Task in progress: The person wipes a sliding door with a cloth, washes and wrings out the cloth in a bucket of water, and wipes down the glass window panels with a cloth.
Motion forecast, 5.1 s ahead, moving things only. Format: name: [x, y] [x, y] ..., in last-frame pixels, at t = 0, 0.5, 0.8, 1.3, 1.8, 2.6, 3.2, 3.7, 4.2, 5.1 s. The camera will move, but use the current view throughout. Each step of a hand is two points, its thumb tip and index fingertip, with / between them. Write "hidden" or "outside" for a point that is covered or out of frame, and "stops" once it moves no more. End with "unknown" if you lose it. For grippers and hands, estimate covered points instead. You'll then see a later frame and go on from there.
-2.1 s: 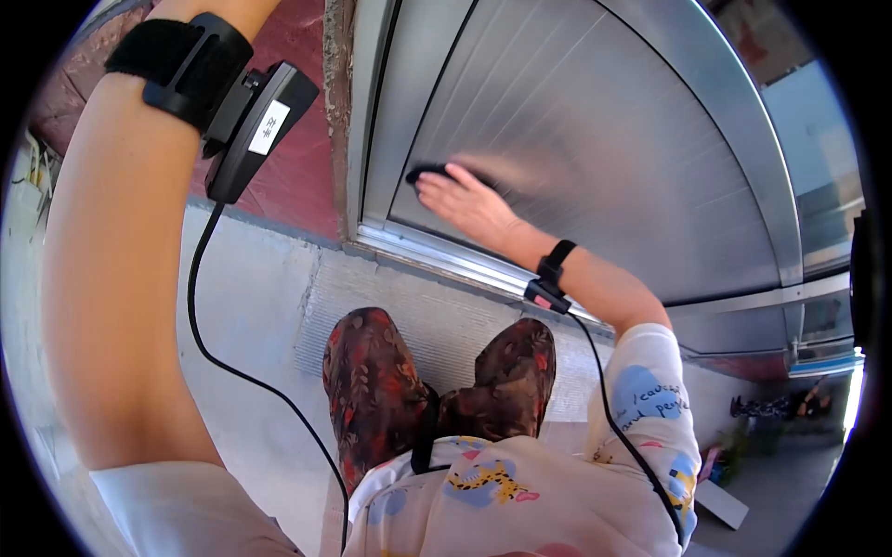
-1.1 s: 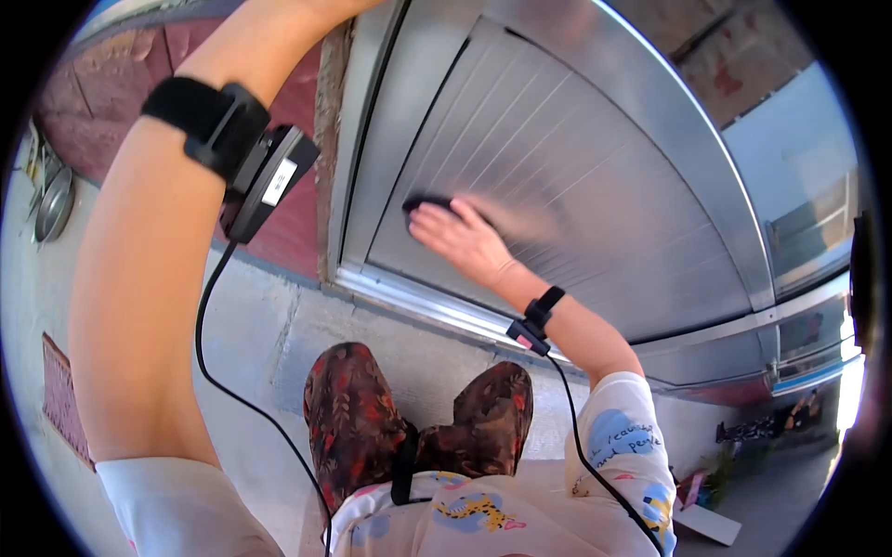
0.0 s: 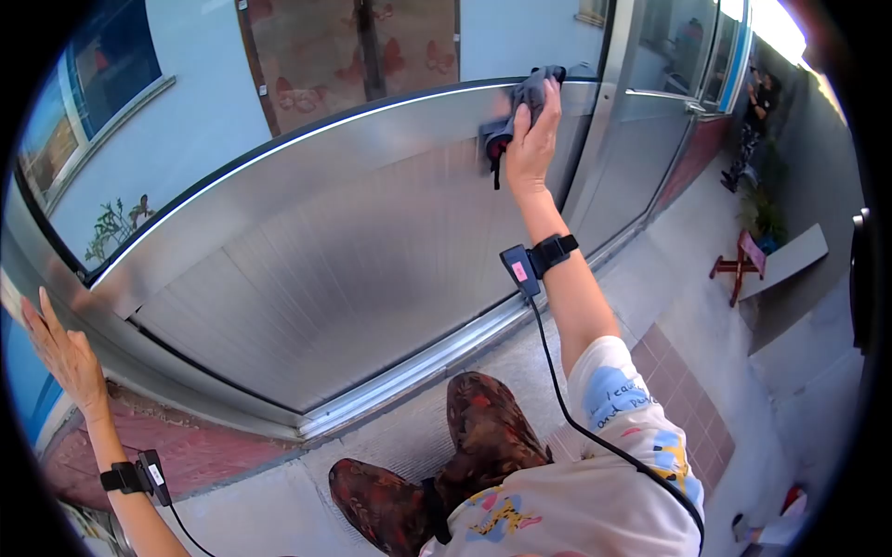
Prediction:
grey and pink cloth: [524, 106] [564, 87] [553, 119] [546, 144] [517, 228] [520, 207] [483, 273] [474, 266] [478, 254] [441, 269]
left hand: [57, 341]/[35, 301] [58, 334]/[38, 297] [58, 333]/[38, 299] [58, 332]/[36, 303] [67, 329]/[37, 304] [68, 327]/[35, 301] [74, 326]/[40, 301] [81, 331]/[45, 301] unknown
right hand: [528, 102]/[554, 84] [562, 85]/[583, 73] [551, 108]/[576, 94] [541, 137]/[567, 126] [520, 206]/[536, 206] [511, 198]/[534, 193] [501, 255]/[499, 261] [465, 263]/[484, 252] [472, 255]/[492, 243] [437, 281]/[462, 265]

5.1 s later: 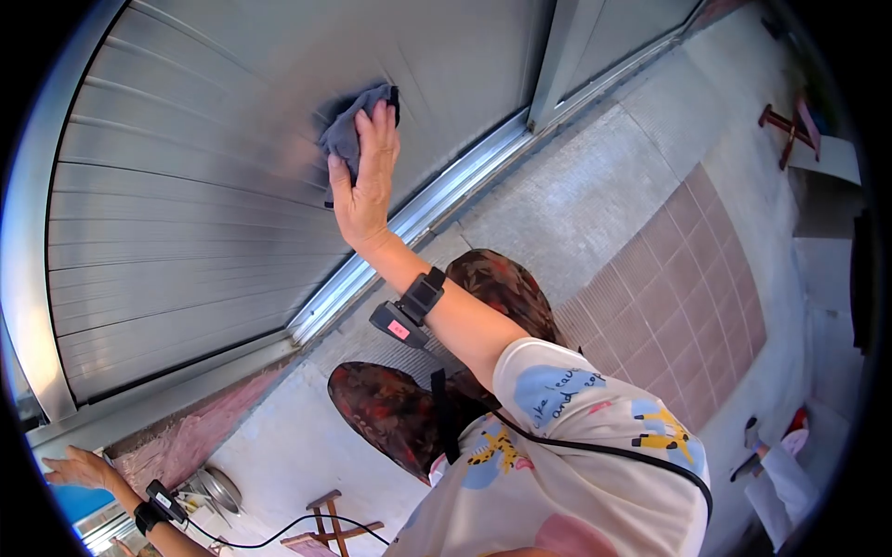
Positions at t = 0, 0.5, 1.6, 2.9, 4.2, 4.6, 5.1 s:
grey and pink cloth: [355, 128] [441, 144] [334, 259] [90, 459] hidden hidden [121, 390]
right hand: [353, 150]/[393, 111] [466, 135]/[469, 141] [344, 245]/[356, 247] [85, 445]/[83, 465] unknown

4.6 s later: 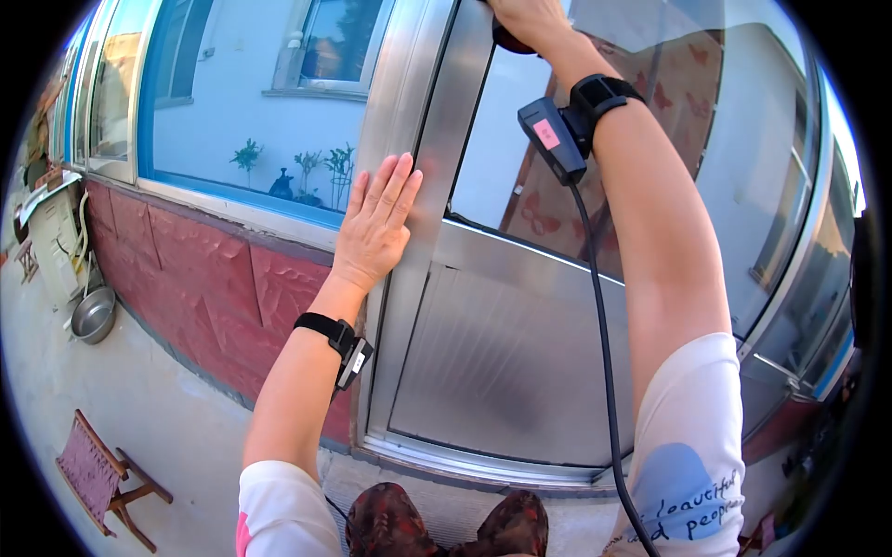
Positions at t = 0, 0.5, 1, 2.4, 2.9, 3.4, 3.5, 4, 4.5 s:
grey and pink cloth: [507, 33] [487, 339] [535, 188] [739, 287] [545, 180] [525, 71] [504, 170] [620, 18] [693, 217]
right hand: [478, 9]/outside [484, 367]/[469, 361] [529, 225]/[515, 205] [754, 283]/[765, 287] [586, 184]/[575, 167] [498, 158]/[490, 130] [516, 224]/[496, 211] [569, 57]/[570, 28] [716, 236]/[723, 218]

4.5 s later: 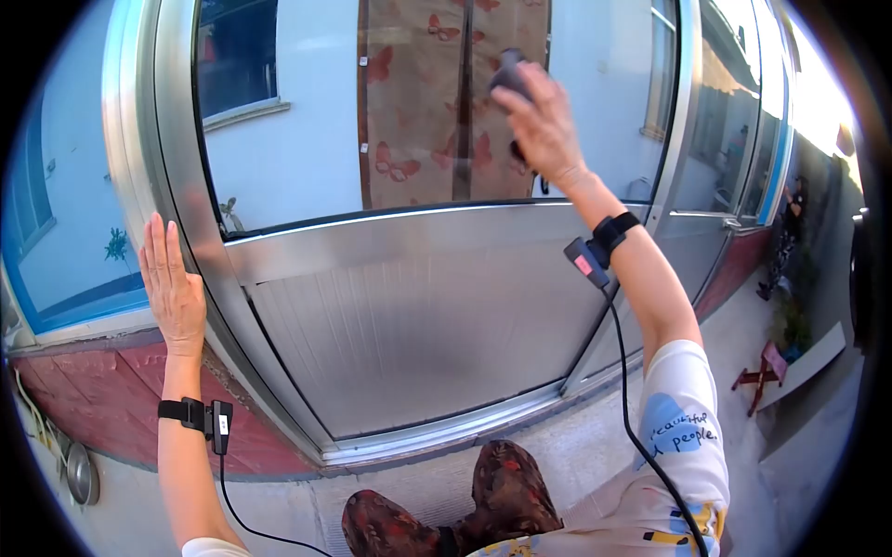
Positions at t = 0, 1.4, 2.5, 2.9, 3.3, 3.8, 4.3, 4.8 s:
grey and pink cloth: [513, 86] [605, 297] [609, 326] [590, 343] [575, 357] [583, 371] [586, 371] [565, 384]
left hand: [172, 267]/[164, 214] [166, 264]/[165, 214] [168, 255]/[177, 210] [165, 244]/[162, 210] [153, 241]/[142, 206] [130, 252]/[111, 222] unknown
right hand: [556, 96]/[555, 72] [631, 272]/[628, 248] [613, 319]/[616, 307] [645, 229]/[664, 215] [590, 357]/[594, 360] [591, 370]/[588, 368] [595, 367]/[590, 366] [573, 380]/[571, 376]

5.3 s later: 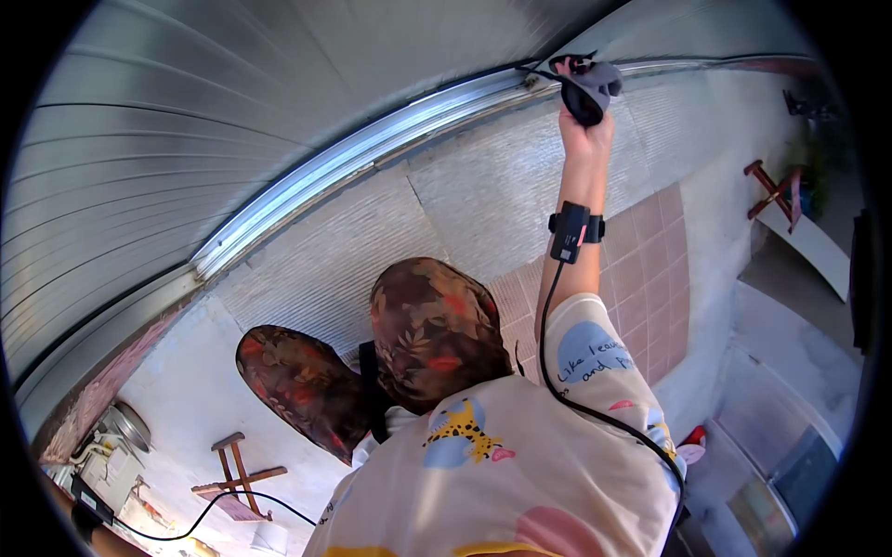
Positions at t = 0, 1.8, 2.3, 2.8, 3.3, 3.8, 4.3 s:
grey and pink cloth: [587, 88] hidden hidden hidden [390, 162] [260, 384] hidden

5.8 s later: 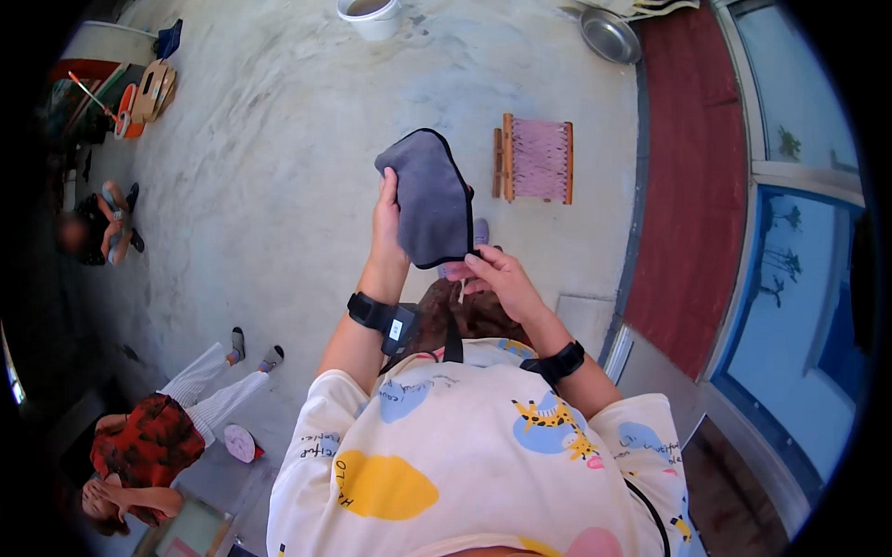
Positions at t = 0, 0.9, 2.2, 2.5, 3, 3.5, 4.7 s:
grey and pink cloth: [431, 198] outside [373, 12] [372, 8] [371, 15] [371, 8] outside
left hand: [393, 171]/[425, 165] outside [366, 10]/[370, 20] [369, 13]/[374, 16] [359, 12]/[359, 25] [370, 9]/[372, 21] outside
right hand: [478, 256]/[463, 251] outside [377, 8]/[381, 10] [363, 0]/[369, 2] [380, 10]/[383, 8] outside outside

